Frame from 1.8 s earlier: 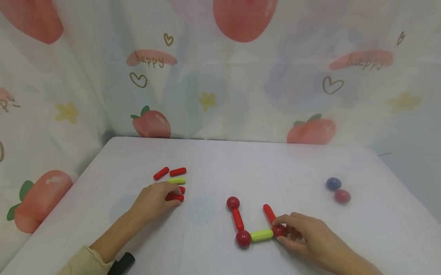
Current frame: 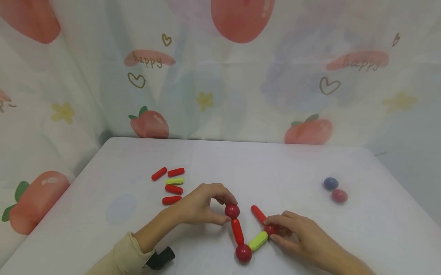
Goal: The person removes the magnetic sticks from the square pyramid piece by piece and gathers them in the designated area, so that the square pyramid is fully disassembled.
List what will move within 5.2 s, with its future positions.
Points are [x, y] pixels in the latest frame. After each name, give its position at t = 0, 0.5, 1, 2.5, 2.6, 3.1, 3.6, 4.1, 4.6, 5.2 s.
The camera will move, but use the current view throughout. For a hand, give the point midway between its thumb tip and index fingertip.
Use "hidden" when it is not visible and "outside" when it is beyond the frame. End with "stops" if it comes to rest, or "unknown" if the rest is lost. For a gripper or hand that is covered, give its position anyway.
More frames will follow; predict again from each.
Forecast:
red magnetic ball: [232, 211] [252, 212] [259, 215] [285, 223] [298, 217] [331, 206] [336, 205] stops
red magnetic stick: [238, 231] [248, 232] [250, 235] [244, 221] [244, 221] [244, 221] [244, 220] [245, 220] [246, 219] [227, 212]
red magnetic ball: [243, 254] [242, 249] [244, 248] hidden hidden hidden hidden hidden [232, 232] [232, 230]
yellow magnetic stick: [258, 241] [256, 233] [257, 236] [251, 225] stops
red magnetic ball: [271, 228] hidden hidden [261, 219] [261, 219] [261, 219] [263, 218] stops
red magnetic stick: [258, 214] hidden hidden [257, 203] [258, 203] [257, 204] [258, 203] stops
left hand: [241, 212] [260, 212] [264, 214] [254, 222] [254, 222] [254, 223] [254, 221] [255, 221] [254, 221] [238, 214]
right hand: [273, 233] [264, 215] [264, 215] [289, 224] [303, 217] [337, 205] [345, 206] [328, 206] [268, 220] [266, 222]

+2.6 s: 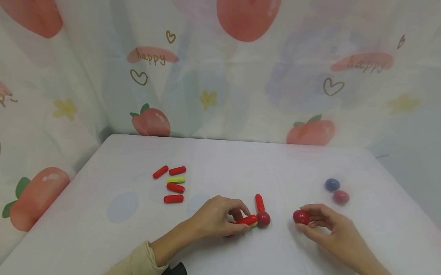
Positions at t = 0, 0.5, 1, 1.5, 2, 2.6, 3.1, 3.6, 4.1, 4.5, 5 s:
red magnetic ball: [300, 218] [333, 207] [338, 207] stops
red magnetic stick: [247, 221] [246, 222] [247, 220] [248, 220] [248, 219] [230, 212] [225, 212] [217, 210] [175, 193] [154, 186] [152, 189]
left hand: [256, 222] [256, 223] [256, 221] [257, 221] [256, 222] [240, 214] [234, 213] [227, 212] [187, 194] [164, 188] [161, 192]
right hand: [305, 218] [338, 206] [346, 208] [330, 207] [270, 221] stops

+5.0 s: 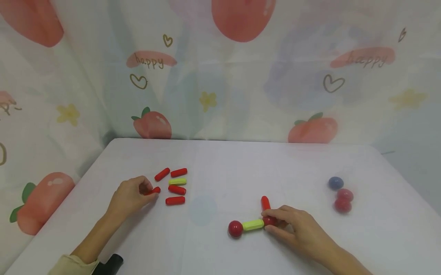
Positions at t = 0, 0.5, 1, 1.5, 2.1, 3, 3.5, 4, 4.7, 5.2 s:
red magnetic ball: [235, 228] [236, 230] [237, 243] [246, 262] [237, 261] [242, 239] [238, 234] [239, 233] [229, 227] hidden
yellow magnetic stick: [253, 225] [253, 226] [253, 231] [256, 242] [249, 245] [257, 231] [256, 229] [256, 229] [243, 227] [242, 226]
red magnetic ball: [269, 221] [269, 220] [267, 220] [264, 225] [260, 229] [272, 221] [273, 223] [273, 223] [260, 224] [259, 225]
red magnetic stick: [265, 204] [265, 203] [258, 202] [250, 212] [241, 202] [153, 200] [150, 205] stops
left hand: [162, 193] [193, 196] [247, 204] [258, 213] [249, 205] [164, 202] [158, 210] [160, 211] [254, 223] [256, 227]
right hand: [271, 223] [271, 223] [273, 224] [269, 229] [267, 233] [276, 223] [276, 226] [276, 226] [264, 225] [262, 226]

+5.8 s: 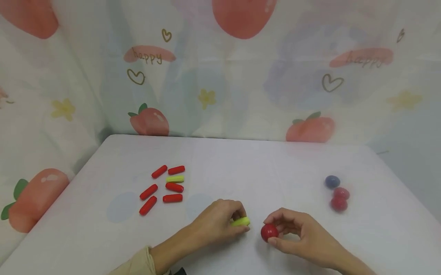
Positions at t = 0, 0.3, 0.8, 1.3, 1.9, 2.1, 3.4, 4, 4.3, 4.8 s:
red magnetic ball: hidden hidden hidden [226, 238] [237, 241] [243, 240] [258, 224] [257, 224] [276, 218] [308, 212]
yellow magnetic stick: [240, 222] [242, 222] [241, 220] [241, 218] [237, 219] [239, 218] [240, 220] [232, 215] [215, 212] [173, 212]
red magnetic ball: [269, 232] [298, 208] [318, 187] [315, 188] stops
left hand: [254, 225] [255, 223] [254, 222] [253, 220] [250, 214] [250, 213] [250, 223] [243, 216] [225, 213] [185, 213]
right hand: [276, 230] [304, 208] [321, 188] [319, 189] [306, 193] [288, 211] [263, 225] [262, 225] [280, 220] [310, 215]

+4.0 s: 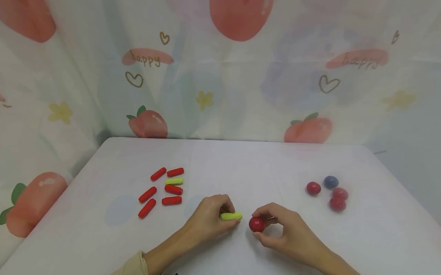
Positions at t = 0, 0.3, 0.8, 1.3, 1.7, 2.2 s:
red magnetic ball: [256, 225] [275, 219] [307, 213] [322, 207] [319, 203] [316, 201]
yellow magnetic stick: [232, 216] [214, 214] [172, 214] [164, 214] stops
left hand: [243, 217] [224, 214] [184, 215] [176, 216] stops
right hand: [261, 226] [279, 220] [309, 215] [324, 210] [323, 205] [320, 202]

